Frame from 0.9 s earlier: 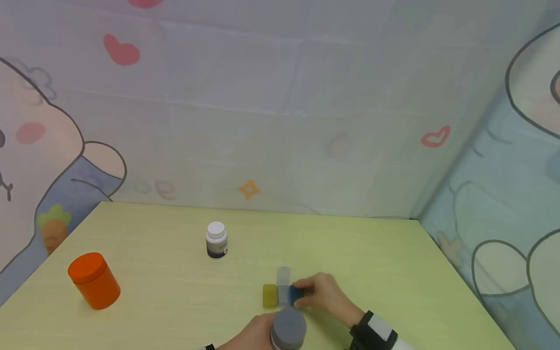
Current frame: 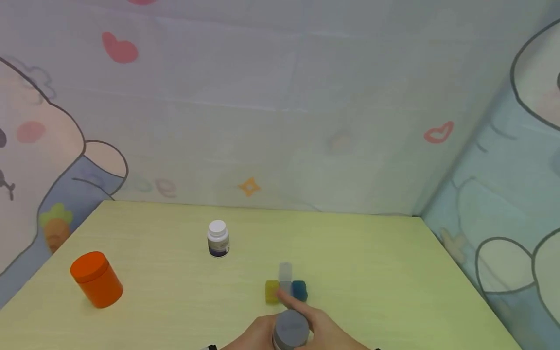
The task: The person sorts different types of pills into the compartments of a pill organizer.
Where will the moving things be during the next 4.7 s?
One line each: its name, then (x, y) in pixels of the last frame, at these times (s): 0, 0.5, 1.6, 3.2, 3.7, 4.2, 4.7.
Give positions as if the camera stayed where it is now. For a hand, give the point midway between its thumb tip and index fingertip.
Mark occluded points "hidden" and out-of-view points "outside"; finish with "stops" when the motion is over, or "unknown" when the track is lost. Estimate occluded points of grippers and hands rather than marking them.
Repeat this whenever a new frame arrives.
gray bottle cap with orange inside: (291, 328) (291, 327) (292, 328) (292, 327) (292, 327) (295, 323) (314, 289)
right hand: (290, 299) (280, 306) (303, 305) (294, 308) (285, 312) (294, 306) (316, 277)

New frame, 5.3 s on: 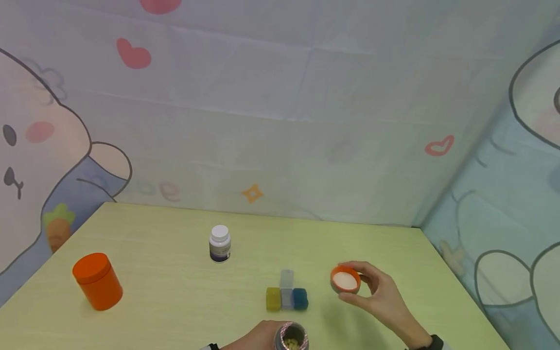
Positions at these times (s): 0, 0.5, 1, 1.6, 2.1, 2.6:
gray bottle cap with orange inside: (345, 281) (352, 292) (353, 308) stops
right hand: (342, 270) (349, 283) (351, 299) (345, 273) (314, 262) (300, 284)

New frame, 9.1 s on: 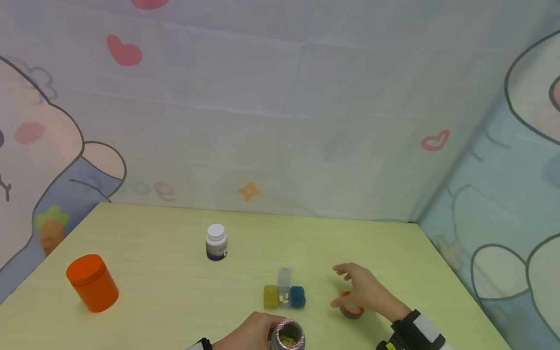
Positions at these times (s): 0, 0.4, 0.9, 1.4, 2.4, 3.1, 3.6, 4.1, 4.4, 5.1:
gray bottle cap with orange inside: (352, 307) (351, 304) (352, 292) (335, 284) (297, 314) (290, 333) stops
right hand: (334, 277) (347, 292) (346, 284) (334, 275) (300, 301) (288, 322) (283, 316) (303, 311) (301, 306) (290, 314)

